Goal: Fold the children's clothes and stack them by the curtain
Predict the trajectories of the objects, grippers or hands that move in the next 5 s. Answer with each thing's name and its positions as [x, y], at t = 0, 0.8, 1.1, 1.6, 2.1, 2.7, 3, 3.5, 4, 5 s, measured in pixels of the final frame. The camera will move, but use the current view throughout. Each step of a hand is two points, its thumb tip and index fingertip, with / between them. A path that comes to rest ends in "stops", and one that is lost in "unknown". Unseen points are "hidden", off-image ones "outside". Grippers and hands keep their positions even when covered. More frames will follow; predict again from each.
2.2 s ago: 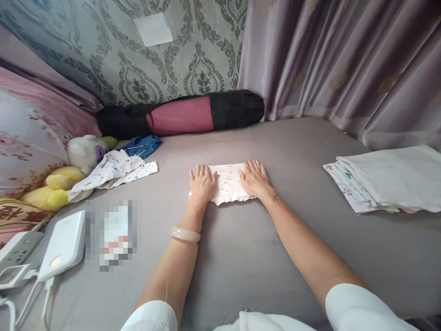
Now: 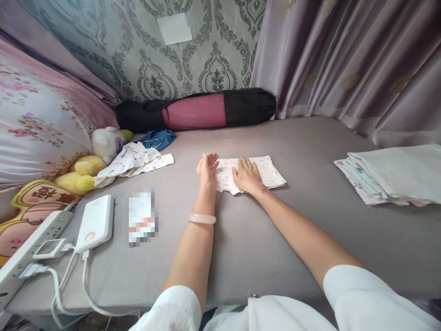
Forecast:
left hand: [205, 154]/[212, 155] [188, 157]/[197, 154] [186, 158]/[196, 154] [185, 158]/[195, 156] [182, 158]/[192, 155] [223, 167]/[226, 158] [224, 172]/[228, 160] [234, 171]/[234, 164] [233, 170]/[229, 163] [226, 168]/[221, 162]
right hand: [234, 168]/[239, 160] [226, 169]/[231, 161] [221, 167]/[224, 160] [216, 170]/[221, 161] [205, 170]/[209, 162] [228, 169]/[228, 160] [229, 170]/[229, 161] [242, 170]/[242, 161] [253, 166]/[255, 158] [261, 164]/[263, 157]

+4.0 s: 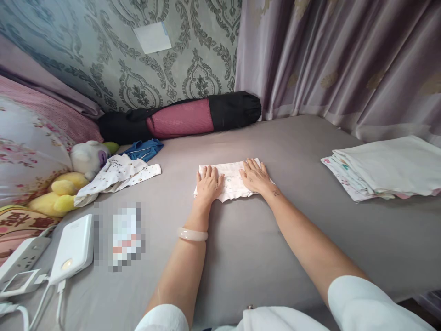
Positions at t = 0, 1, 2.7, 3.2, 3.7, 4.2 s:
folded pale pink patterned garment: [232, 180] [232, 180] [232, 182] [245, 175] [304, 154] [410, 153]
left hand: [222, 176]/[218, 169] [215, 174]/[210, 168] [202, 177]/[200, 180] [215, 166]/[210, 170] [266, 146]/[259, 150] [359, 142]/[345, 148]
right hand: [241, 170]/[243, 161] [250, 167]/[251, 159] [258, 169]/[262, 174] [270, 163]/[275, 166] [339, 136]/[350, 139] outside

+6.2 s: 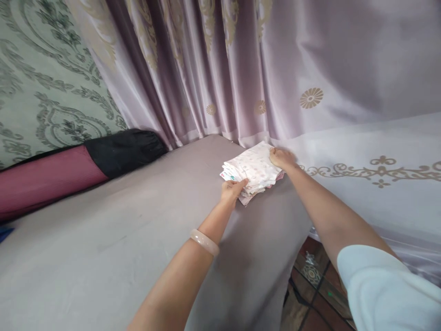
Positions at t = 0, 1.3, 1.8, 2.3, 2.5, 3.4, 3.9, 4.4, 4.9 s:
folded pale pink patterned garment: [254, 165] [188, 197] stops
left hand: [250, 179]/[242, 187] [117, 257]/[120, 267] [115, 254]/[116, 266] [113, 255]/[111, 266] [20, 278]/[23, 284] outside outside outside outside
right hand: [273, 149]/[273, 154] [237, 162]/[242, 160] [201, 189]/[202, 177] [145, 227]/[153, 208] [139, 229]/[151, 213] stops

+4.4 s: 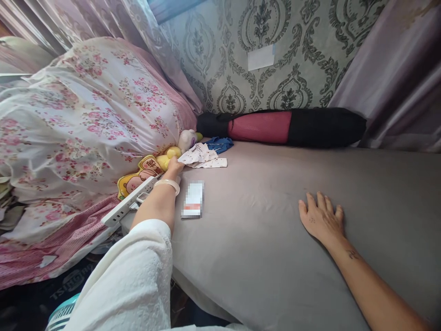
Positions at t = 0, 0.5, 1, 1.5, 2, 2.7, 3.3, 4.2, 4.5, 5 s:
white printed baby top with ties: [201, 156] [204, 155] [227, 157] [259, 173] [278, 181] [330, 202] [303, 211] [328, 206] [328, 204] [324, 202]
left hand: [186, 164]/[183, 161] [189, 153]/[190, 151] [231, 147]/[229, 153] [290, 167]/[284, 174] [311, 191]/[313, 184] [315, 174]/[316, 172] [322, 187]/[315, 189] [290, 180]/[297, 176] [293, 182]/[297, 182] [296, 169]/[292, 172]
right hand: [303, 202]/[309, 196] [303, 202]/[309, 195] [303, 202]/[308, 195] [302, 198]/[303, 188] [328, 193]/[322, 198] [385, 200]/[381, 207] [319, 198]/[309, 192] [366, 183]/[352, 185] [369, 183]/[355, 184] [366, 187]/[353, 192]

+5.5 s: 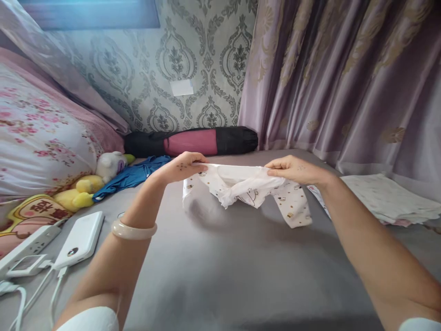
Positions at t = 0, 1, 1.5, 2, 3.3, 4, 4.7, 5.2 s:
white printed baby top with ties: [241, 186] [234, 162] [231, 153] [228, 159] [232, 165] [238, 176] [234, 218] [233, 210]
right hand: [266, 173]/[263, 175] [260, 133]/[258, 136] [266, 123]/[264, 126] [257, 134]/[258, 139] [259, 134]/[259, 139] [280, 137]/[277, 142] [249, 185]/[249, 189] [246, 180]/[246, 184]

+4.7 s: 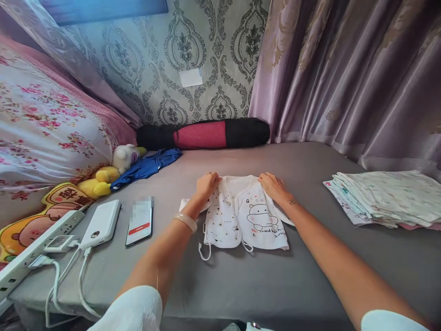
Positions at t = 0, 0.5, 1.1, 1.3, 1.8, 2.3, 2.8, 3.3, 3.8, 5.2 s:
white printed baby top with ties: [243, 212] [242, 205] [240, 196] [239, 195] [239, 193] stops
left hand: [220, 179]/[219, 180] [222, 174]/[220, 175] [219, 167]/[214, 171] [212, 170]/[208, 176] [197, 193]/[192, 193] [185, 176]/[188, 172] [190, 179]/[190, 169] [220, 218]/[215, 198] [217, 206]/[212, 201] [212, 200]/[210, 195]
right hand: [260, 180]/[259, 184] [256, 174]/[256, 179] [253, 169]/[256, 174] [259, 172]/[262, 182] [279, 197]/[278, 194] [299, 177]/[290, 177] [292, 180]/[291, 178] [271, 221]/[266, 203] [263, 207]/[266, 203] [266, 210]/[264, 206]

